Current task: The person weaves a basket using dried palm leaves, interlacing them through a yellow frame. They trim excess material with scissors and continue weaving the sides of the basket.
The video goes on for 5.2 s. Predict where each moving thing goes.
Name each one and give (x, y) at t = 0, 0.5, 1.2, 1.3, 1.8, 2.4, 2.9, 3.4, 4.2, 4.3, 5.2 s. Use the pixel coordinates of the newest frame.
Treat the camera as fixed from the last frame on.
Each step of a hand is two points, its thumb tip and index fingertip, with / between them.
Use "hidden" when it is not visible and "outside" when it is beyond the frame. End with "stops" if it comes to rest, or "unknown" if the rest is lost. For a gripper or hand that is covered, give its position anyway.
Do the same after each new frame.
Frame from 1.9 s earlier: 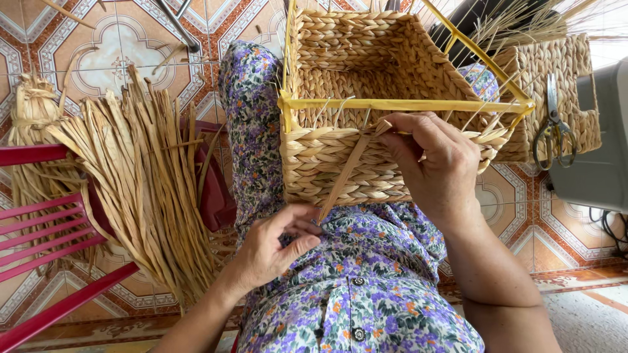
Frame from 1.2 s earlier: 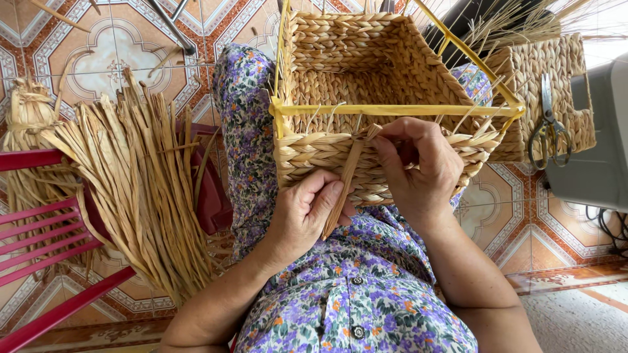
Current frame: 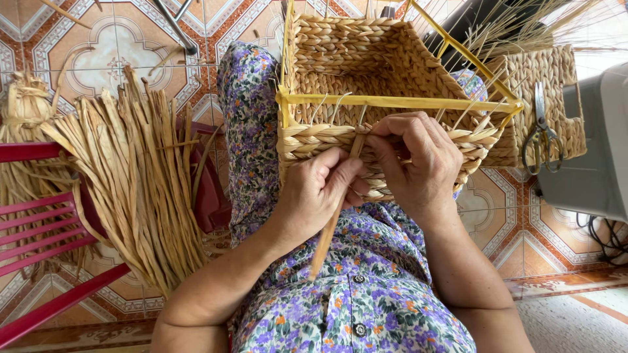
woven basket with yellow frame: (373, 106) (373, 105) (370, 105) (372, 103) (377, 102) (373, 98) (373, 101) (378, 99) (383, 96) (382, 95) (388, 99)
flat dried palm leaf strip: (336, 208) (337, 169) (427, 104) (439, 57) (407, 147) (403, 126) (393, 64) (383, 75) (390, 85) (391, 83) (401, 176)
left hand: (353, 170)/(358, 178) (335, 180)/(334, 189) (371, 131)/(369, 123) (372, 128)/(368, 119) (370, 128)/(357, 121) (365, 122)/(352, 124) (366, 131)/(356, 130) (366, 156)/(376, 134) (374, 153)/(377, 140) (382, 149)/(377, 138) (352, 144)/(373, 118)
right hand: (373, 137)/(385, 134) (372, 134)/(382, 132) (451, 88)/(447, 66) (454, 57)/(474, 8) (417, 127)/(411, 111) (399, 107)/(409, 103) (412, 33)/(411, 15) (380, 109)/(370, 100) (371, 126)/(365, 124) (376, 129)/(363, 122) (407, 209)/(417, 206)

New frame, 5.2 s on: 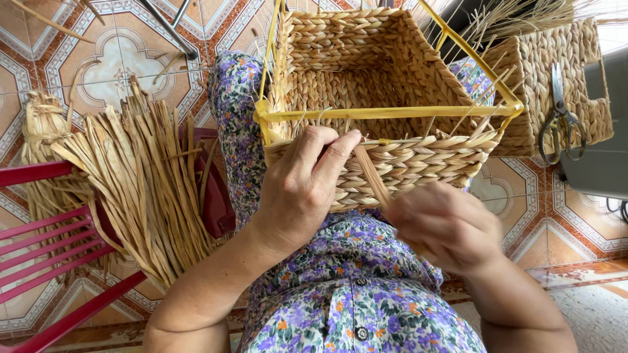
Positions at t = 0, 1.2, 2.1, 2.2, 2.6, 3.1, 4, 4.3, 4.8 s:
flat dried palm leaf strip: (381, 191) (372, 161) (366, 74) (374, 84) (369, 99) (366, 110) (370, 153) (370, 153) (388, 200)
left hand: (336, 156)/(354, 130) (355, 144)/(340, 136) (353, 153)/(353, 148) (351, 165)/(358, 153) (360, 169)/(367, 149) (359, 166)/(365, 154) (375, 189)/(364, 163) (349, 156)/(352, 134) (350, 149)/(359, 134)
right hand: (394, 220)/(403, 218) (375, 157)/(376, 135) (378, 49)/(376, 46) (380, 77)/(380, 80) (372, 118)/(361, 112) (363, 142)/(356, 134) (382, 81)/(365, 63) (420, 157)/(421, 142) (412, 235)/(405, 234)

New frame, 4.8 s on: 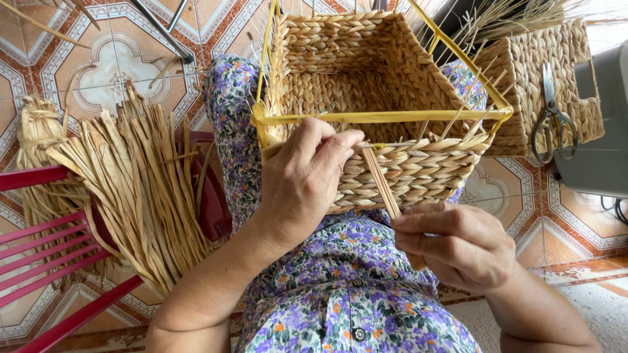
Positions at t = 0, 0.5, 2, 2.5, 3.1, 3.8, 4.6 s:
flat dried palm leaf strip: (389, 199) (403, 101) (372, 100) (372, 123) (370, 125) (367, 142) (388, 178)
left hand: (351, 149)/(359, 135) (357, 150)/(365, 132) (352, 173)/(368, 149) (355, 170)/(368, 151) (364, 161)/(367, 143) (376, 165)/(371, 163) (346, 152)/(364, 118)
right hand: (412, 234)/(406, 233) (439, 74)/(452, 78) (369, 81)/(360, 70) (363, 123)/(355, 122) (363, 140)/(361, 135) (370, 129)/(356, 119) (402, 196)/(407, 190)

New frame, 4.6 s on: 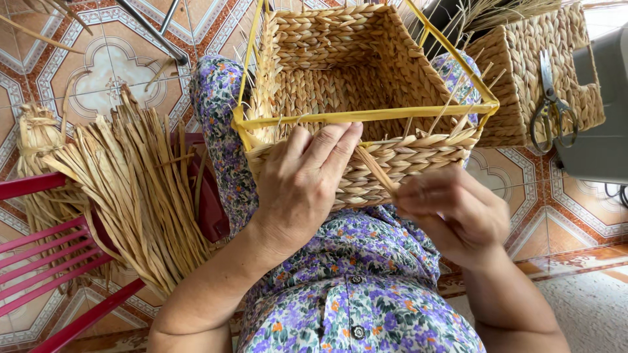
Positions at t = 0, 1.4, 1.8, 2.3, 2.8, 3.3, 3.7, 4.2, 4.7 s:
flat dried palm leaf strip: (383, 179) (373, 98) (367, 87) (376, 113) (372, 130) (375, 139) (380, 145) (379, 172) (400, 130)
left hand: (340, 154)/(357, 119) (355, 157)/(368, 127) (363, 151)/(371, 135) (354, 170)/(374, 155) (362, 176)/(379, 157) (366, 157)/(363, 145) (368, 150)/(365, 140) (369, 154)/(368, 141) (359, 166)/(378, 147)
right hand: (398, 197)/(403, 192) (375, 122)/(383, 121) (394, 103)/(382, 100) (394, 106)/(387, 91) (376, 142)/(364, 128) (384, 132)/(366, 121) (405, 183)/(417, 166) (383, 209)/(392, 206) (429, 101)/(430, 111)

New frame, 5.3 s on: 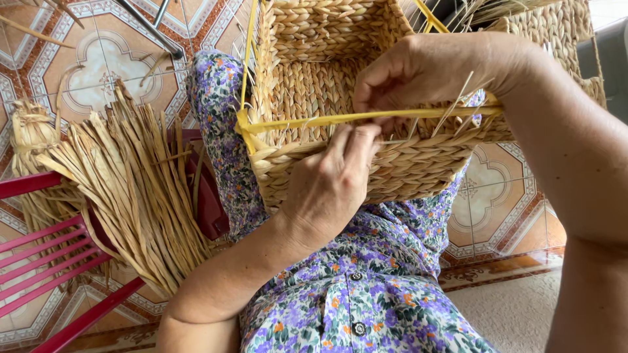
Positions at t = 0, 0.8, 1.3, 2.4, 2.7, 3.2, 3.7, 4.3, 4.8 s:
flat dried palm leaf strip: (374, 118) (377, 125) (385, 135) (384, 141) (397, 153) (385, 132) (390, 124) (386, 130) (386, 135)
left hand: (374, 146)/(369, 131) (370, 166)/(378, 149) (370, 169)/(386, 148) (370, 143)/(375, 127) (368, 149)/(379, 133) (362, 167)/(386, 143) (378, 144)/(385, 127) (388, 144)/(379, 139) (392, 149)/(379, 137)
right hand: (375, 116)/(363, 115) (381, 106)/(372, 101) (376, 144)/(369, 139) (391, 153)/(393, 143) (423, 160)/(430, 165) (402, 115)/(406, 116) (410, 107)/(386, 102) (391, 113)/(384, 108) (387, 133)/(388, 129)

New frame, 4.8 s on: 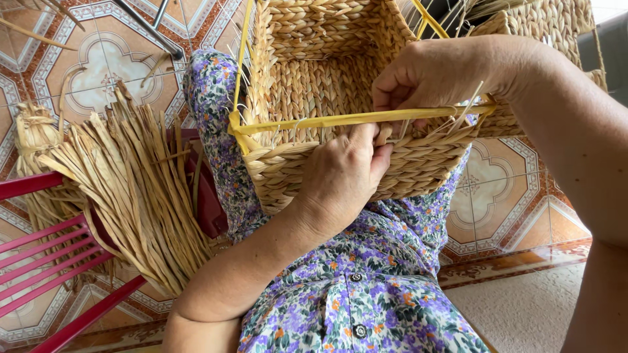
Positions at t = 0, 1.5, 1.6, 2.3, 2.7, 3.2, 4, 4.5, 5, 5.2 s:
woven basket with yellow frame: (343, 104) (349, 107) (349, 107) (326, 118) (293, 142) (296, 138) (232, 177) stops
flat dried palm leaf strip: (384, 133) (403, 150) (404, 152) (391, 138) (371, 154) (385, 152) (355, 179) stops
long bent dried palm leaf strip: (195, 182) (195, 182) (195, 182) (195, 182) (195, 182) (195, 182) (196, 201) (184, 193) (135, 192) (101, 210)
left hand: (389, 148)/(377, 135) (374, 141)/(384, 126) (373, 140)/(388, 122) (394, 122)/(386, 125) (407, 126)/(398, 115) (332, 180)/(334, 170) (208, 175)/(202, 172) (195, 176)/(191, 175) (123, 185)/(123, 178) (70, 201)/(75, 187)
right hand: (384, 132)/(386, 128) (413, 148)/(426, 149) (416, 147)/(427, 150) (431, 122)/(436, 115) (421, 122)/(436, 117) (430, 122)/(442, 122) (488, 180)/(478, 176) (441, 255)/(427, 246) (345, 242)/(327, 243) (337, 232)/(322, 233)

